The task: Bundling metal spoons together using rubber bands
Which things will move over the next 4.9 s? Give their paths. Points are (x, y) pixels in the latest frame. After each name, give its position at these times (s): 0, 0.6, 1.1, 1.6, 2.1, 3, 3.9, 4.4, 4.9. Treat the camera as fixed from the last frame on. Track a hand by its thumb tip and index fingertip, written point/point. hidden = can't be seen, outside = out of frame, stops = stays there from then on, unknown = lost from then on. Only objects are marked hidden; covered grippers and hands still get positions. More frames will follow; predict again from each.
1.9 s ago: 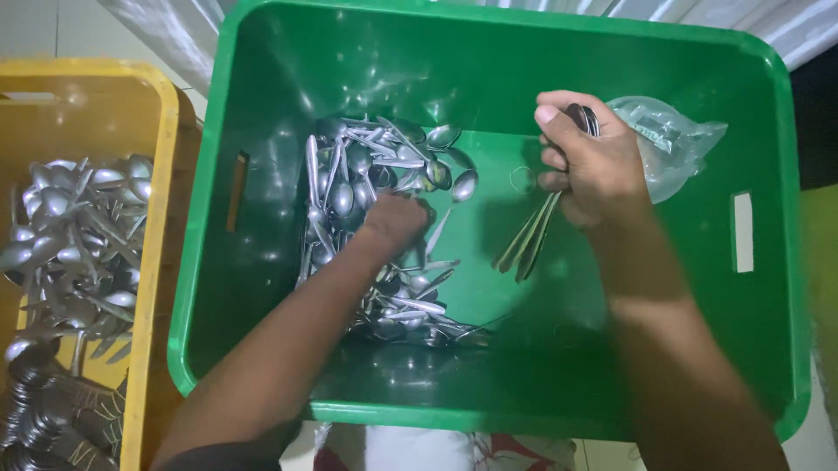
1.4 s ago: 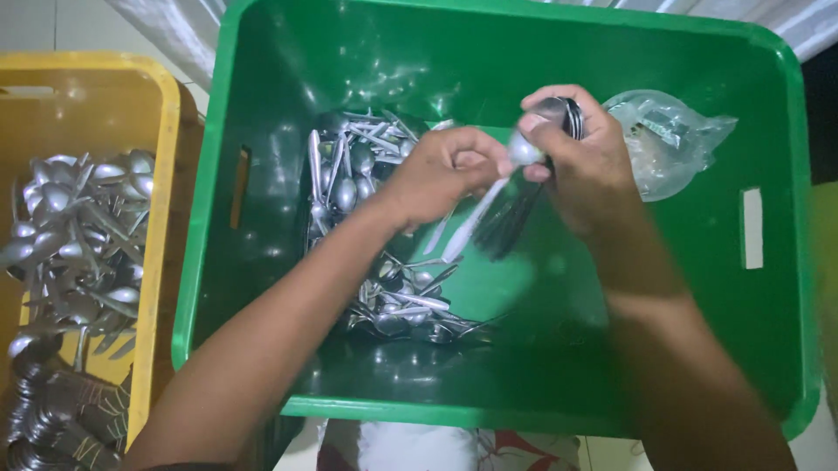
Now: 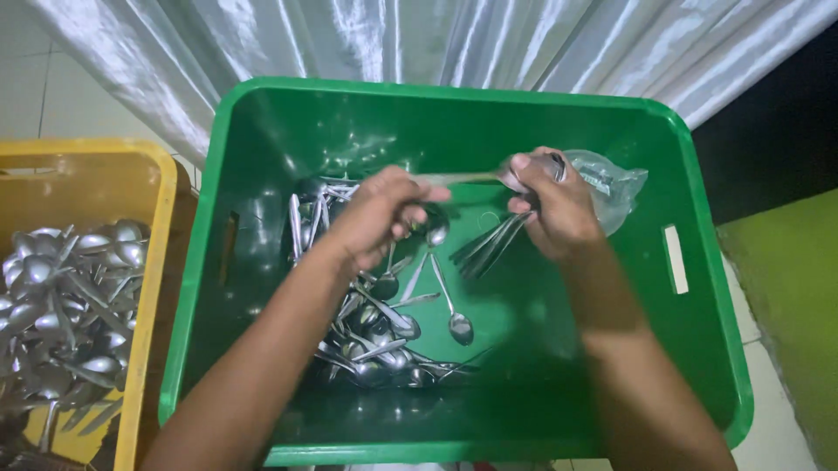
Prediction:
bunch of stacked metal spoons: (516, 216) (544, 200) (550, 222) (519, 236) (526, 221) (492, 217) (492, 233) (511, 237) (514, 236)
metal spoon: (449, 298) (449, 298) (443, 319) (440, 224) hidden hidden hidden hidden hidden
metal spoon: hidden hidden hidden hidden (394, 219) (422, 218) hidden hidden hidden
left hand: (423, 183)/(420, 187) (435, 291)/(426, 291) (442, 326)/(451, 305) (445, 198)/(442, 216) (410, 252)/(396, 251) (414, 204)/(413, 223) (361, 248)/(366, 223) (395, 254)/(369, 256) (425, 286)/(403, 267)
right hand: (515, 157)/(531, 160) (570, 159)/(596, 126) (553, 153)/(563, 138) (504, 168)/(510, 161) (558, 172)/(568, 139) (443, 236)/(459, 193) (504, 200)/(493, 165) (514, 183)/(510, 157) (511, 172)/(509, 157)

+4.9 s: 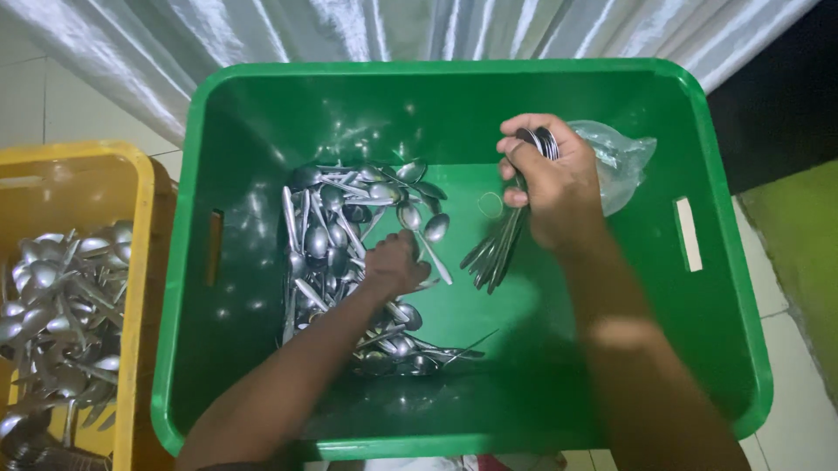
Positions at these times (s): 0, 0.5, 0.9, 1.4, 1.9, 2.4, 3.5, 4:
bunch of stacked metal spoons: (513, 213) (516, 221) (501, 209) (511, 213) (515, 218) (515, 217) (479, 223) (518, 212)
metal spoon: (423, 241) (440, 238) (509, 232) (520, 228) hidden hidden hidden hidden
metal spoon: hidden hidden hidden hidden hidden (330, 191) (441, 215) hidden
left hand: (428, 265)/(406, 247) (426, 213)/(418, 213) (463, 169)/(464, 176) (364, 291)/(394, 270) (355, 238)/(341, 236) (327, 208)/(308, 178) (433, 231)/(438, 227) (382, 315)/(388, 292)
right hand: (508, 142)/(505, 125) (506, 153)/(500, 139) (475, 178)/(493, 155) (513, 158)/(502, 126) (502, 159)/(501, 148) (497, 161)/(495, 146) (446, 189)/(455, 177) (518, 168)/(515, 140)

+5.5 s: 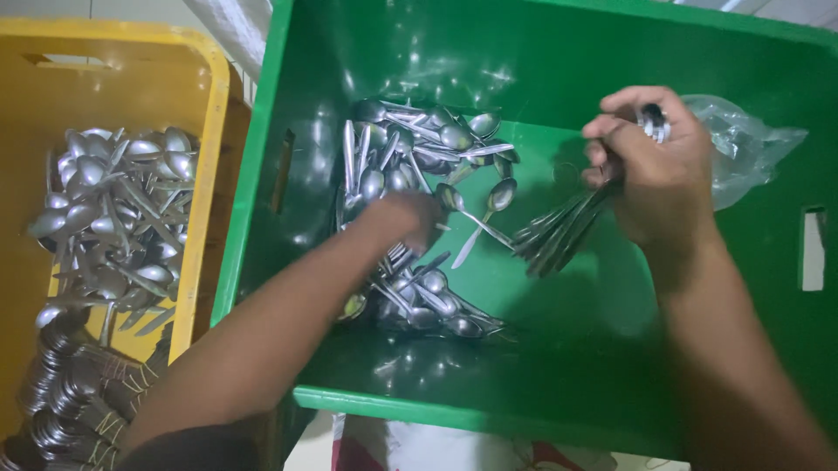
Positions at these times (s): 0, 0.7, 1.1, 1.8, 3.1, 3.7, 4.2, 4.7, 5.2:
bunch of stacked metal spoons: (596, 196) (629, 163) (651, 167) (634, 182) (575, 205) (679, 143) (632, 207) (553, 238) (571, 201)
metal spoon: hidden hidden hidden hidden (513, 93) (705, 56) hidden hidden hidden
few metal spoons: hidden hidden hidden hidden (464, 130) (449, 127) (457, 124) (463, 119) (422, 44)
left hand: (412, 247)/(432, 232) (528, 182)/(520, 186) (426, 247)/(426, 246) (440, 242)/(430, 234) (459, 80)/(445, 59) (397, 32)/(389, 20) (386, 11)/(380, 4) outside/(402, 0) (424, 19)/(428, 25)
right hand: (602, 123)/(608, 104) (671, 100)/(683, 80) (691, 114)/(745, 60) (666, 98)/(680, 87) (579, 107)/(582, 110) (815, 67)/(837, 41) (622, 111)/(634, 87) (511, 169)/(506, 151) (575, 107)/(588, 86)

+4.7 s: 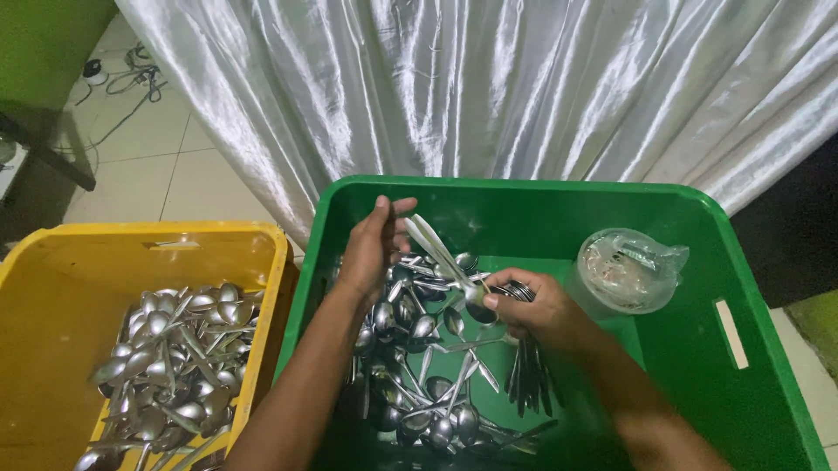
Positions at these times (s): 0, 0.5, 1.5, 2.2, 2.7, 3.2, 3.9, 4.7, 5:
bunch of stacked metal spoons: (525, 347) (538, 320) (557, 305) (583, 293) (582, 309) stops
few metal spoons: (452, 268) (422, 231) (546, 289) hidden hidden hidden hidden hidden hidden
metal spoon: hidden hidden hidden hidden (464, 335) (304, 222) hidden hidden hidden
left hand: (381, 199)/(409, 203) (422, 220)/(425, 221) (529, 323)/(532, 323) (436, 337)/(427, 336) (472, 342)/(455, 320) (308, 217)/(316, 205) (508, 333)/(505, 312) (493, 316)/(490, 285) (505, 329)/(494, 314)
right hand: (487, 299)/(483, 287) (525, 257)/(533, 242) (562, 250)/(571, 235) (624, 241)/(623, 218) (595, 240)/(596, 235) (593, 239)/(593, 230) (591, 237)/(593, 229) (586, 262)/(586, 218) (570, 252)/(575, 245)

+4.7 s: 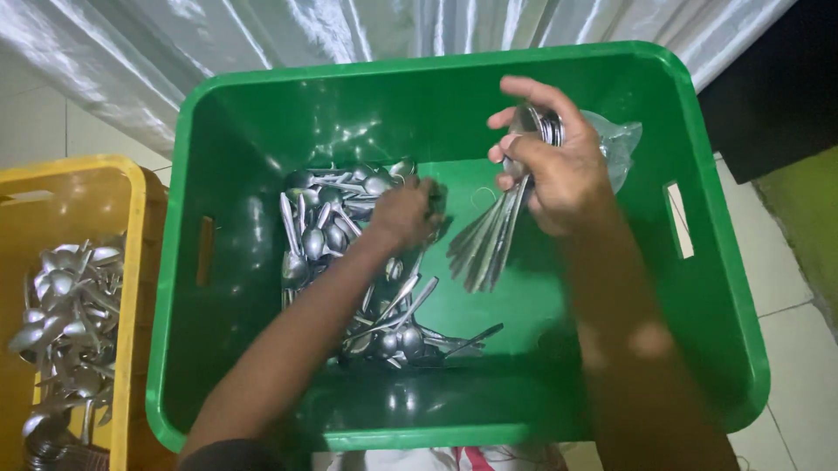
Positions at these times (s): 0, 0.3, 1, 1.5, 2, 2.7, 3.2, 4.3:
bunch of stacked metal spoons: (511, 200) (508, 202) (511, 209) (495, 193) (519, 184) (513, 192) (513, 181) (513, 185)
metal spoon: hidden hidden (430, 249) (478, 163) hidden hidden hidden hidden
metal spoon: hidden hidden hidden hidden hidden (425, 229) (378, 192) (187, 184)
left hand: (437, 220)/(431, 186) (446, 233)/(435, 218) (440, 265)/(415, 272) (446, 231)/(452, 216) (390, 303)/(407, 296) (434, 257)/(407, 227) (367, 211)/(365, 194) (171, 247)/(186, 258)
right hand: (510, 144)/(508, 85) (488, 134)/(495, 123) (491, 137)/(496, 124) (498, 126)/(512, 111) (539, 124)/(551, 91) (519, 126)/(527, 104) (518, 113)/(521, 91) (516, 117)/(520, 95)

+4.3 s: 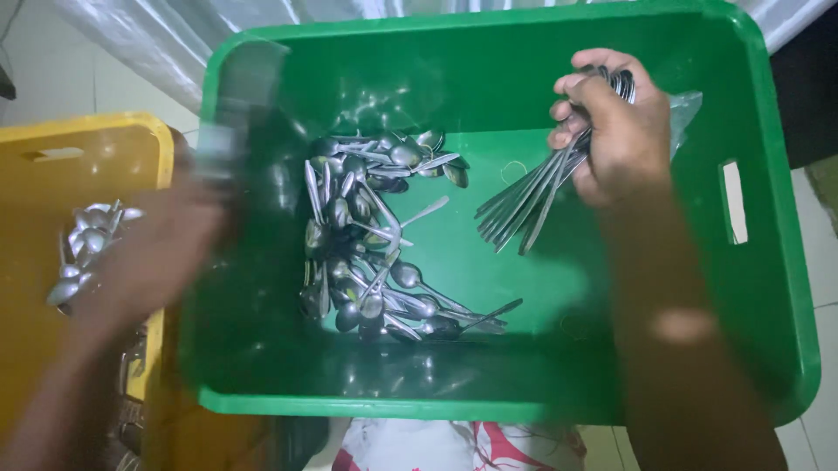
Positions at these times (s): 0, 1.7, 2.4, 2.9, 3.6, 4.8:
bunch of stacked metal spoons: (563, 160) (558, 174) (561, 164) (550, 167) (552, 165) (581, 194)
metal spoon: hidden hidden (419, 164) outside hidden hidden
left hand: (204, 211)/(219, 223) outside (408, 176)/(412, 173) outside (357, 170)/(356, 148) (538, 210)/(531, 201)
right hand: (575, 82)/(581, 57) (572, 95)/(578, 70) (570, 97)/(585, 63) (570, 92)/(578, 76) (571, 92)/(579, 76) (607, 114)/(597, 100)

